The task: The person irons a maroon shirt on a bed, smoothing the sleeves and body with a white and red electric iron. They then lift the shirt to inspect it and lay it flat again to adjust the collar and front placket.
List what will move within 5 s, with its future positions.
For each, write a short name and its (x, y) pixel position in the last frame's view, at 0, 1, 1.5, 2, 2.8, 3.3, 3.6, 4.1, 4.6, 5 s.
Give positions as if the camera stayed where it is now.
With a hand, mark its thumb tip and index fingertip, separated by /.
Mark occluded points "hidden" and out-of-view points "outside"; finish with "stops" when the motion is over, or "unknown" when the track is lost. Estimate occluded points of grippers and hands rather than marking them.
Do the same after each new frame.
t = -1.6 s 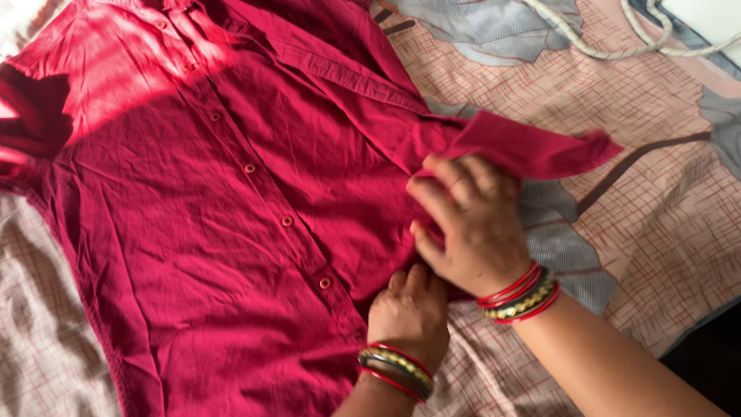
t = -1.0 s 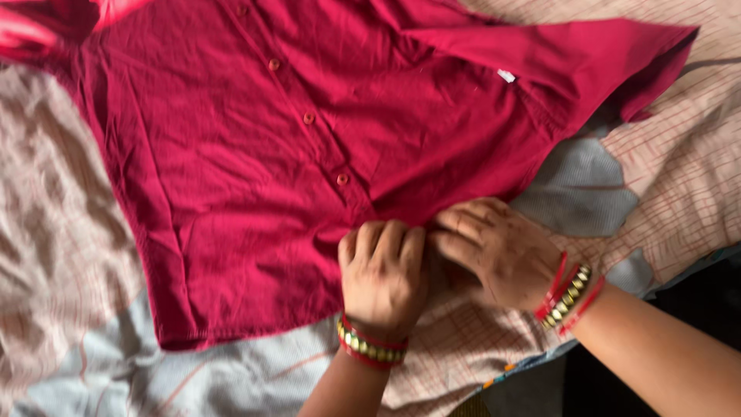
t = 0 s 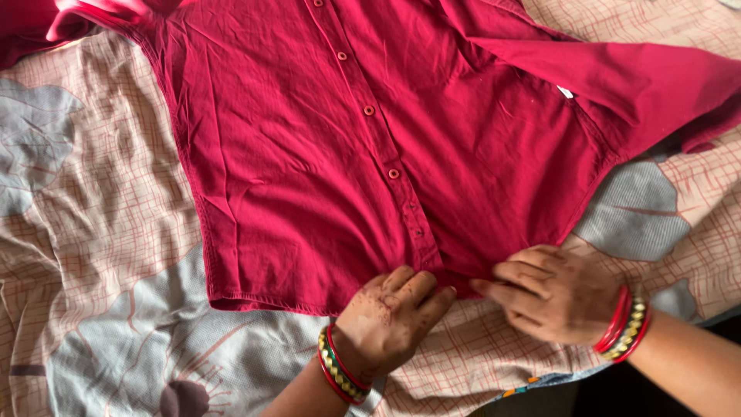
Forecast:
maroon button-up shirt: (343, 58) (341, 58) (344, 71) (344, 41) (381, 56) (415, 49) (389, 63) (362, 57) (360, 62) (359, 65)
left hand: (431, 319)/(449, 290) (234, 250)/(199, 232) (219, 277)/(177, 244) (443, 114)/(416, 53) (619, 132)/(582, 80) (596, 245)/(589, 207) (584, 312)/(595, 282) (422, 133)/(392, 126) (421, 206)/(403, 183) (446, 247)/(432, 196)
right hand: (505, 307)/(480, 280) (334, 329)/(286, 290) (343, 341)/(306, 325) (404, 263)/(397, 254) outside (558, 172)/(545, 171) (572, 208)/(574, 166) (574, 167)/(587, 146) (604, 158)/(613, 149) (605, 154)/(607, 141)

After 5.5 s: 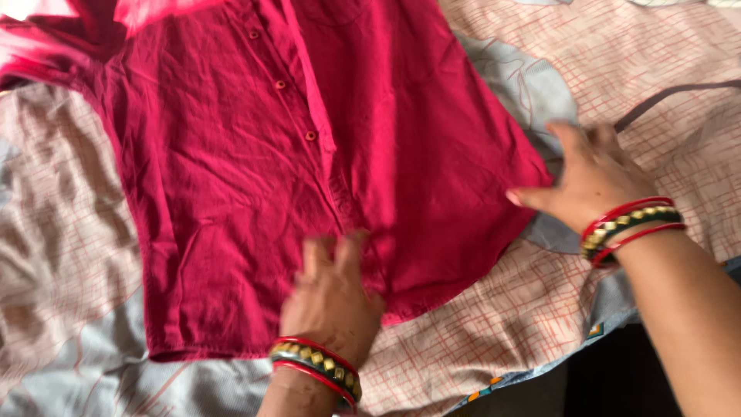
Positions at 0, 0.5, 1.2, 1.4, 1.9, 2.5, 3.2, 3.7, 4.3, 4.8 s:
maroon button-up shirt: (281, 86) (280, 65) (288, 74) (286, 81) (282, 69) (276, 90) (287, 94) (284, 102) (272, 78) (274, 70)
left hand: (365, 293)/(359, 229) (389, 155)/(361, 108) (341, 60)/(332, 78) (326, 34)/(340, 51) (287, 59)/(260, 55) (269, 28)/(257, 26) outside (250, 14)/(256, 0) outside outside
right hand: (507, 192)/(550, 119) (439, 151)/(483, 94) (458, 28)/(469, 51) (457, 52)/(463, 73) (443, 52)/(465, 64) outside outside/(430, 20) outside outside outside

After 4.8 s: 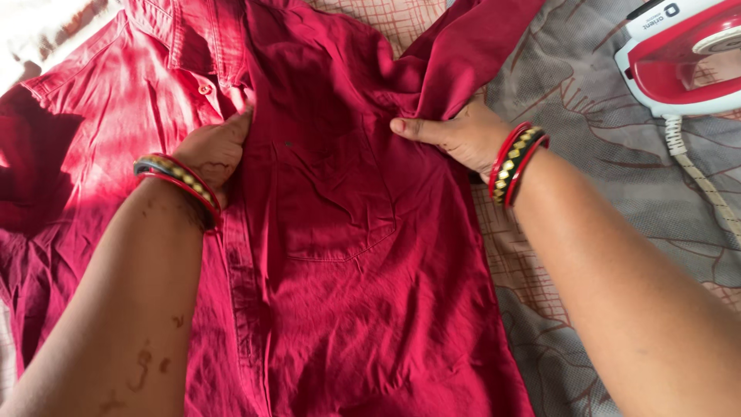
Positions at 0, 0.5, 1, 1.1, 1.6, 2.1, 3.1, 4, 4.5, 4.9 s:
maroon button-up shirt: (245, 301) (252, 305) (254, 293) (264, 286) (270, 284) (289, 290) (265, 290) (250, 277) (252, 289) (270, 322)
left hand: (251, 113)/(262, 140) (198, 134)/(182, 128) (212, 118)/(198, 116) (223, 112)/(198, 116) (237, 48)/(233, 42) (227, 34)/(224, 8) (218, 76)/(131, 37) (203, 106)/(196, 67) (230, 124)/(186, 70) (316, 207)/(245, 153)
right hand: (396, 126)/(416, 91) (433, 98)/(485, 75) (239, 208)/(223, 150) (245, 209)/(230, 151) (263, 216)/(257, 167) (265, 213)/(259, 167) (247, 227)/(229, 171) (245, 372)/(246, 314) outside/(240, 382) outside/(292, 412)

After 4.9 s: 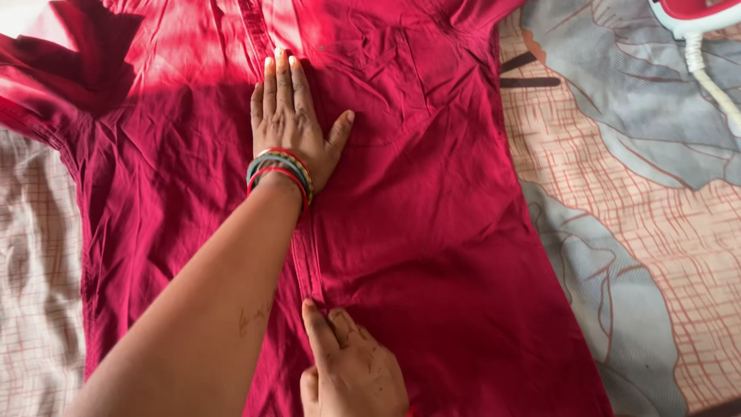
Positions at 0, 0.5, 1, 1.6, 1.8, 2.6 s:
maroon button-up shirt: (301, 214) (307, 195) (288, 247) (281, 250) (274, 246) (283, 285)
left hand: (349, 111)/(286, 55) (382, 207)/(306, 153) (406, 361)/(321, 297) outside/(338, 395) outside outside
right hand: (319, 371)/(315, 304) outside (517, 324)/(602, 295) (588, 390)/(621, 358) (583, 403)/(629, 371) outside/(592, 375)

